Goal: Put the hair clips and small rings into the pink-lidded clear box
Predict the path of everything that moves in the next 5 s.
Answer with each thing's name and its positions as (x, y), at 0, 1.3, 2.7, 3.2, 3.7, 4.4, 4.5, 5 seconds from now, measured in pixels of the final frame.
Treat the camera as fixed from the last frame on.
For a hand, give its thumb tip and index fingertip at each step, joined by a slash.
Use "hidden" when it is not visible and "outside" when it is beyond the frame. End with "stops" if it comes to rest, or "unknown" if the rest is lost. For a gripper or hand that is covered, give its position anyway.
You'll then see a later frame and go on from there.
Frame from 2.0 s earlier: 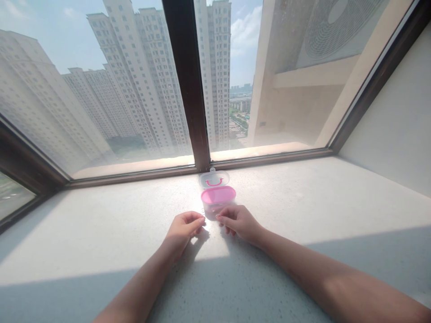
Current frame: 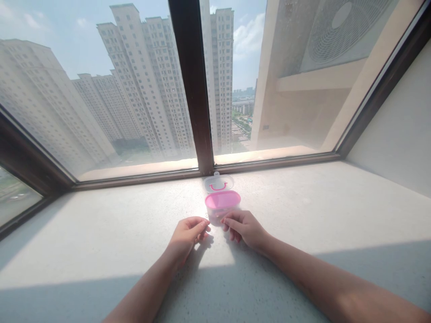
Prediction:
small silver ring: (221, 221) (220, 220) (223, 222) (221, 221) (221, 223) (217, 231) stops
left hand: (210, 221)/(210, 226) (209, 223)/(207, 226) (210, 224)/(208, 226) (211, 225)/(208, 227) (212, 225)/(208, 227) (217, 232)/(215, 235) stops
right hand: (224, 220)/(223, 226) (223, 221)/(225, 226) (224, 221)/(226, 227) (224, 221)/(227, 227) (223, 223)/(225, 230) (222, 229)/(222, 235) (222, 231)/(222, 236) (220, 232)/(222, 241)

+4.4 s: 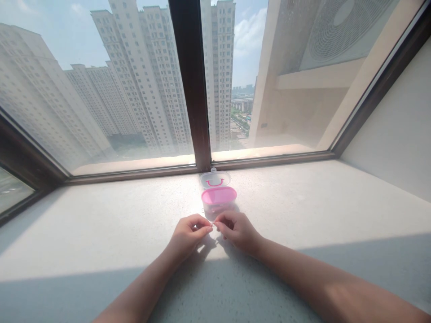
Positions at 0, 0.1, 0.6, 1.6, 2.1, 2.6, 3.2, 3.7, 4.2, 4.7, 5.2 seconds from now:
small silver ring: (213, 225) (214, 226) (213, 225) (213, 225) (229, 187) (227, 189) hidden hidden hidden hidden hidden
small thin metal ring: hidden hidden hidden hidden hidden (203, 225) (203, 225) (203, 225) (207, 227) (211, 229) (215, 231)
left hand: (212, 226)/(210, 229) (213, 227)/(211, 230) (213, 226)/(212, 231) (213, 227)/(211, 230) (201, 216)/(203, 221) (191, 210)/(192, 213) (192, 210)/(193, 214) (195, 214)/(197, 218) (204, 226)/(207, 228) (202, 223)/(204, 226) (203, 220)/(206, 219)
right hand: (217, 224)/(217, 229) (217, 225)/(217, 230) (216, 227)/(217, 235) (215, 229)/(219, 231) (230, 191)/(231, 192) (235, 190)/(233, 192) (236, 191)/(234, 193) (231, 193)/(229, 197) (216, 223)/(218, 226) (215, 226)/(215, 227) (216, 233)/(219, 232)

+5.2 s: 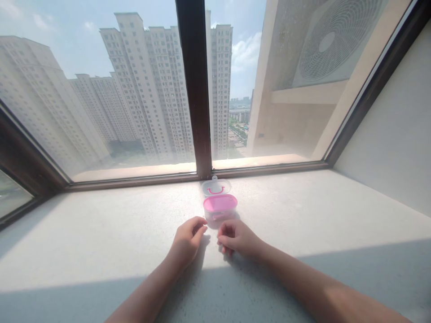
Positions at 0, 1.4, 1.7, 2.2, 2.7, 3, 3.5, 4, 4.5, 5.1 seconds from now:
small thin metal ring: (218, 239) (215, 236) (216, 237) (216, 237) (216, 236) (217, 231) stops
left hand: (205, 227)/(207, 227) (216, 232)/(212, 243) (216, 231)/(213, 247) (214, 230)/(213, 243) (213, 231)/(214, 242) (213, 231)/(213, 243) (214, 231)/(211, 242) stops
right hand: (218, 241)/(221, 240) (217, 235)/(218, 239) (217, 233)/(221, 240) (217, 234)/(221, 239) (217, 234)/(220, 238) (218, 231)/(220, 234) (218, 230)/(220, 232) stops

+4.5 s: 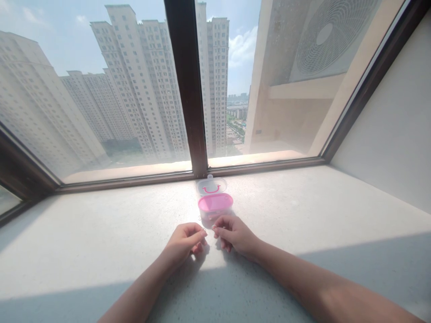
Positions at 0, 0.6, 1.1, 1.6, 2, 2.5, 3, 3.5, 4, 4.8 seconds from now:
left hand: (209, 232)/(206, 241) (209, 232)/(206, 240) (209, 232)/(206, 240) (207, 230)/(207, 238) (208, 228)/(207, 237) (206, 230)/(206, 236) (203, 226)/(204, 232) (202, 225)/(203, 232) (201, 225)/(203, 233) (201, 226)/(202, 235)

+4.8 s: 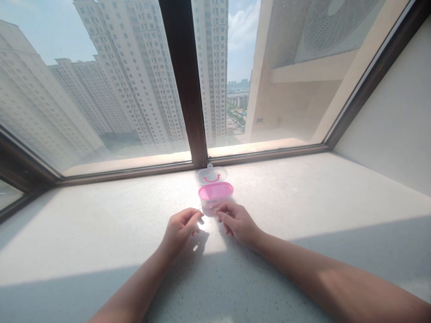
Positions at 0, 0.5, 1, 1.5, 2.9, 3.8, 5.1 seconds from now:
small thin metal ring: (215, 213) (215, 214) (214, 217) (212, 221) (211, 225) (212, 183) (209, 184)
left hand: (201, 214)/(203, 223) (203, 216)/(204, 225) (205, 219)/(206, 228) (208, 225)/(210, 234) (211, 227)/(211, 236) (189, 208)/(190, 213) (187, 214)/(190, 216)
right hand: (218, 213)/(219, 217) (217, 213)/(217, 217) (217, 218)/(217, 221) (217, 221)/(216, 226) (216, 226)/(214, 229) (218, 183)/(217, 186) (215, 186)/(214, 187)

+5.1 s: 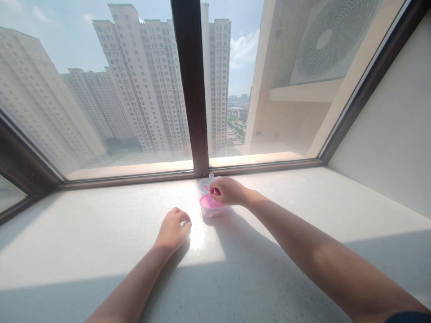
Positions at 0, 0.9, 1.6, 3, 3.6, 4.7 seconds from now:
small dark metal ring: hidden hidden (191, 221) (211, 230) (211, 242) (208, 230)
left hand: (188, 221)/(190, 224) (186, 216)/(188, 217) (192, 214)/(193, 212) (212, 230)/(211, 238) (212, 234)/(210, 240) (210, 228)/(206, 234)
right hand: (216, 195)/(215, 196) (199, 231)/(200, 231) (204, 236)/(203, 237) (214, 229)/(213, 231) (215, 242)/(217, 248) (217, 226)/(218, 232)

